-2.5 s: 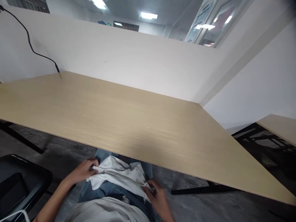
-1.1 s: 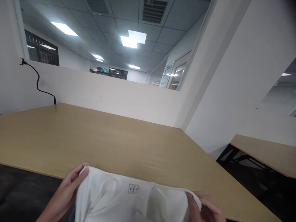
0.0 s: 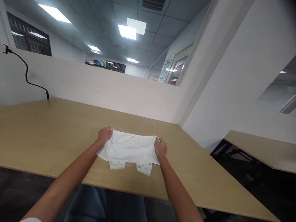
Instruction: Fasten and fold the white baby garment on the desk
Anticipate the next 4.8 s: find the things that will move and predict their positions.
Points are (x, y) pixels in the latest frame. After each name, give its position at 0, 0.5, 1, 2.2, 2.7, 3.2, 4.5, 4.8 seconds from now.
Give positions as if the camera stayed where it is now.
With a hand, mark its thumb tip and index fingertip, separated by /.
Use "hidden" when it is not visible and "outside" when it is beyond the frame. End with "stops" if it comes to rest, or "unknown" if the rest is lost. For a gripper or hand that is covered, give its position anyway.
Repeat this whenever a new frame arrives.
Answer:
left hand: (112, 130)/(111, 132) (109, 134)/(107, 134) (109, 131)/(106, 134) (119, 139)/(116, 140) (119, 141)/(115, 141) (109, 131)/(113, 129) (109, 135)/(108, 134) (109, 135)/(109, 134)
right hand: (158, 137)/(156, 141) (154, 142)/(154, 144) (155, 140)/(158, 146) (152, 136)/(149, 135) (151, 150)/(153, 151) (154, 152)/(154, 150) (154, 144)/(154, 145) (141, 150)/(141, 153)

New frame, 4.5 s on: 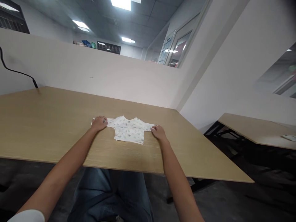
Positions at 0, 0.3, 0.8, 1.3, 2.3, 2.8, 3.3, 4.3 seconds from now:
white patterned baby shirt: (129, 130) (128, 130) (126, 129) (125, 132) (124, 133) (124, 133) (124, 135) (124, 137)
right hand: (152, 129)/(152, 129) (140, 135)/(139, 137) (127, 145)/(124, 138) (126, 147)/(127, 152) (132, 145)/(130, 144) (135, 146)/(133, 146) (141, 144)/(140, 146) (135, 130)/(134, 126)

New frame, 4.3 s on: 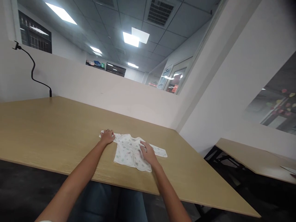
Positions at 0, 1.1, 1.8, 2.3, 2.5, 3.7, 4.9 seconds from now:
left hand: (114, 135)/(113, 135) (132, 149)/(130, 142) (116, 135)/(114, 133) (132, 149)/(132, 142) (132, 152)/(132, 144) (116, 138)/(114, 134) (113, 135)/(110, 132)
right hand: (141, 146)/(139, 142) (135, 150)/(138, 143) (153, 148)/(155, 145) (137, 150)/(138, 143) (137, 152)/(138, 145) (150, 148)/(151, 145) (156, 149)/(158, 149)

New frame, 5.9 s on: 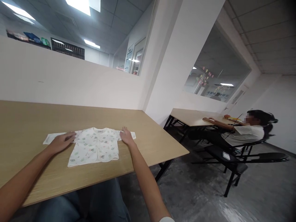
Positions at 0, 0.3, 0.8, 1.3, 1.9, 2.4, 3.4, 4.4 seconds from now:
left hand: (75, 137)/(76, 135) (77, 137)/(77, 135) (77, 138)/(77, 136) (78, 139)/(78, 137) (77, 139)/(78, 137) (78, 139)/(78, 137) (80, 134)/(79, 132) (97, 136)/(99, 136)
right hand: (121, 133)/(122, 129) (115, 134)/(113, 128) (114, 136)/(111, 133) (113, 137)/(111, 136) (114, 137)/(111, 136) (114, 137)/(111, 136) (115, 131)/(116, 125) (101, 136)/(99, 135)

